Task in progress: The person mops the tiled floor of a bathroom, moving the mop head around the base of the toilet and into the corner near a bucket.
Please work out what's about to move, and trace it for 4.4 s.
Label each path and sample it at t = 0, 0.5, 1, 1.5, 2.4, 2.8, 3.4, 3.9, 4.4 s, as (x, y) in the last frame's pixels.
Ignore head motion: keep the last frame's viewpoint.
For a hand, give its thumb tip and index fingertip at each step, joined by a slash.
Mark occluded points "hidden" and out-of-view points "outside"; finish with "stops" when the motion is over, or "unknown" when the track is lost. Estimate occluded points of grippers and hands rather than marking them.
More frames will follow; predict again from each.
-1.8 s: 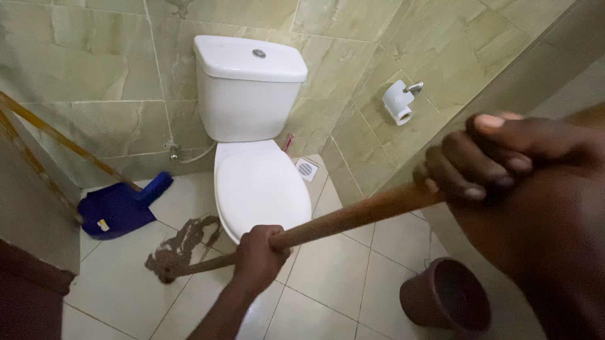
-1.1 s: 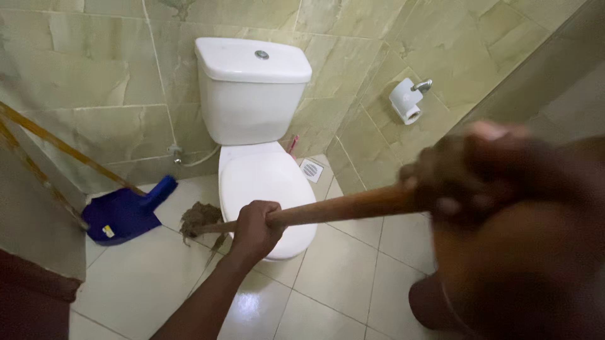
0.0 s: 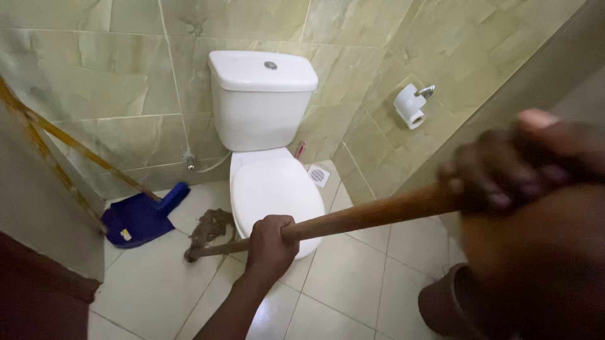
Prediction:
wooden-handled string mop: (326, 225) (331, 228) (327, 222) (320, 221) (330, 225) (324, 224) (326, 222) (297, 206) (328, 245)
left hand: (291, 228)/(291, 239) (291, 239)/(291, 245) (286, 225)/(286, 235) (279, 230)/(279, 237) (294, 228)/(292, 235) (287, 233)/(287, 242) (286, 227)/(290, 236) (256, 229)/(257, 235) (292, 244)/(290, 254)
right hand: (539, 113)/(555, 170) (582, 120)/(604, 177) (502, 152)/(513, 201) (488, 138)/(502, 185) (503, 146)/(520, 193) (493, 139)/(516, 187) (493, 128)/(505, 181) (404, 116)/(427, 151) (502, 179)/(523, 222)

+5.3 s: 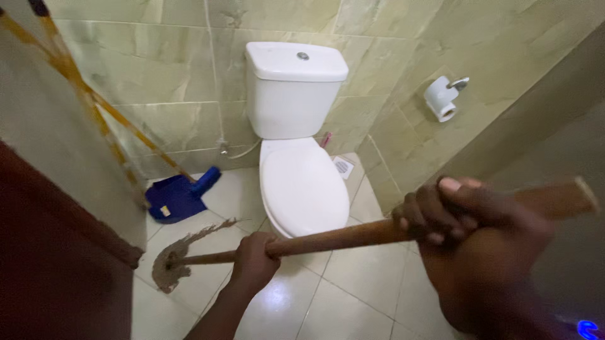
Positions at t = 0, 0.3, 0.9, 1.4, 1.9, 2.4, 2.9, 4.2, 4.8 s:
wooden-handled string mop: (314, 243) (336, 253) (354, 228) (327, 235) (331, 213) (329, 219) (335, 214) (318, 190) (312, 270)
left hand: (279, 252)/(279, 255) (305, 255)/(304, 262) (315, 234)/(317, 240) (290, 244)/(291, 249) (293, 219)/(295, 227) (291, 227)/(295, 234) (297, 227)/(301, 233) (268, 225)/(272, 228) (256, 315)/(260, 314)
right hand: (458, 184)/(475, 219) (504, 182)/(526, 221) (512, 172)/(523, 210) (466, 155)/(490, 190) (454, 155)/(461, 198) (492, 131)/(516, 178) (496, 115)/(519, 157) (438, 61)/(453, 91) (419, 92)/(445, 112)

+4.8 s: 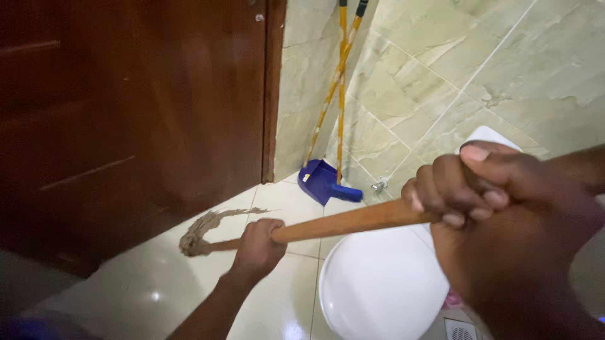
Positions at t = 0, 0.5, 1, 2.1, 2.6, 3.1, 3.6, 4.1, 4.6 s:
wooden-handled string mop: (320, 227) (315, 249) (336, 233) (321, 231) (290, 281) (261, 260) (256, 276) (267, 248) (276, 260)
left hand: (279, 238)/(280, 241) (287, 252)/(289, 259) (297, 241)/(301, 244) (290, 231)/(289, 239) (261, 279)/(261, 288) (248, 249)/(246, 259) (245, 269)/(245, 278) (249, 242)/(250, 247) (255, 252)/(256, 261)
right hand: (490, 159)/(509, 204) (477, 166)/(512, 226) unknown

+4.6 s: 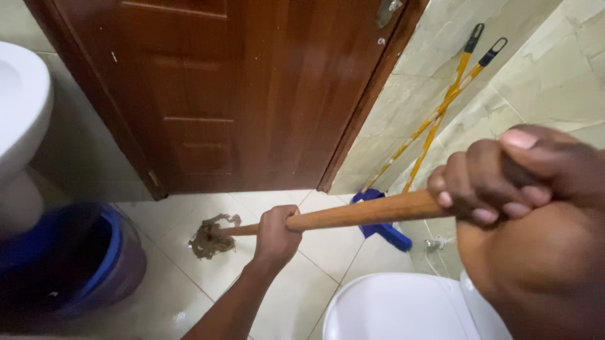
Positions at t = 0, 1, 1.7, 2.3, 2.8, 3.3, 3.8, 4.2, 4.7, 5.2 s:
wooden-handled string mop: (333, 217) (323, 217) (331, 227) (324, 224) (299, 228) (281, 219) (323, 242) (341, 236) (323, 291) (354, 248)
left hand: (295, 222)/(296, 230) (297, 227)/(292, 234) (293, 237)/(293, 244) (284, 228)/(285, 235) (267, 238)/(266, 245) (254, 229)/(256, 240) (295, 248)/(291, 257) (309, 237)/(309, 247) (289, 295)/(285, 307) (314, 249)/(313, 258)
right hand: (522, 129)/(553, 197) (479, 124)/(508, 175) (532, 117)/(569, 174) (487, 158)/(500, 199) (439, 131)/(474, 181) (369, 137)/(405, 184) (473, 134)/(523, 184) (477, 161)/(524, 216) (469, 180)/(506, 225) (509, 166)/(559, 221)

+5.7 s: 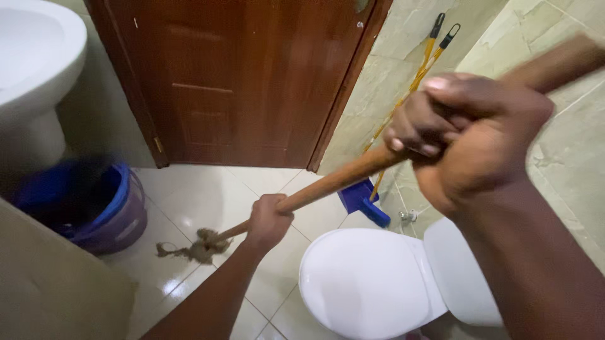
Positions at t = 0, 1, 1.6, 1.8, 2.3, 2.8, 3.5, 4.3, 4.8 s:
wooden-handled string mop: (320, 189) (361, 211) (339, 246) (369, 228) (381, 217) (338, 234) (324, 237) (320, 218) (333, 226)
left hand: (288, 212)/(289, 214) (323, 223)/(323, 226) (298, 257)/(296, 261) (327, 235)/(323, 243) (338, 233)/(337, 233) (299, 238)/(294, 243) (282, 243)/(278, 249) (280, 231)/(276, 237) (291, 234)/(287, 241)
right hand: (456, 75)/(475, 128) (513, 149)/(529, 202) (509, 160)/(531, 207) (577, 152)/(598, 211) (552, 164)/(560, 210) (501, 194)/(505, 239) (492, 170)/(506, 224) (484, 150)/(494, 198) (490, 152)/(504, 205)

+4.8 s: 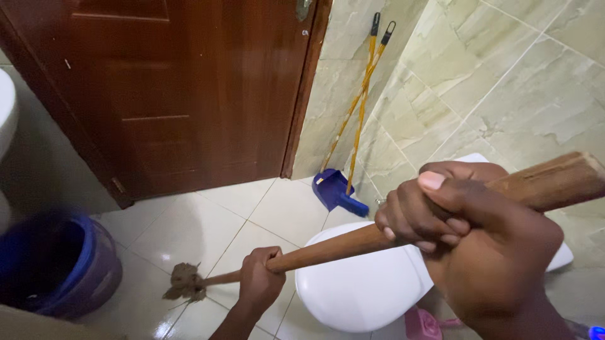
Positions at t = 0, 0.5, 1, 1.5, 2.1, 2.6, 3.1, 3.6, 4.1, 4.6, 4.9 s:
wooden-handled string mop: (314, 254) (321, 201) (312, 228) (309, 222) (309, 224) (359, 212) (365, 198) (352, 200) (344, 202) (343, 194) (345, 200)
left hand: (278, 262)/(274, 271) (288, 227)/(292, 226) (284, 254)/(285, 256) (272, 238)/(273, 239) (272, 243)/(270, 249) (323, 220)/(322, 228) (319, 221)/(323, 218) (315, 220)/(317, 225) (310, 225)/(312, 229) (309, 215)/(309, 221) (313, 220)/(313, 223)
right hand: (441, 174)/(465, 225) (425, 113)/(444, 158) (416, 116)/(448, 155) (414, 172)/(427, 204) (413, 147)/(428, 187) (509, 147)/(518, 182) (529, 105)/(547, 145) (494, 112)/(512, 155) (504, 114)/(523, 156) (479, 103)/(501, 135) (486, 99)/(516, 136)

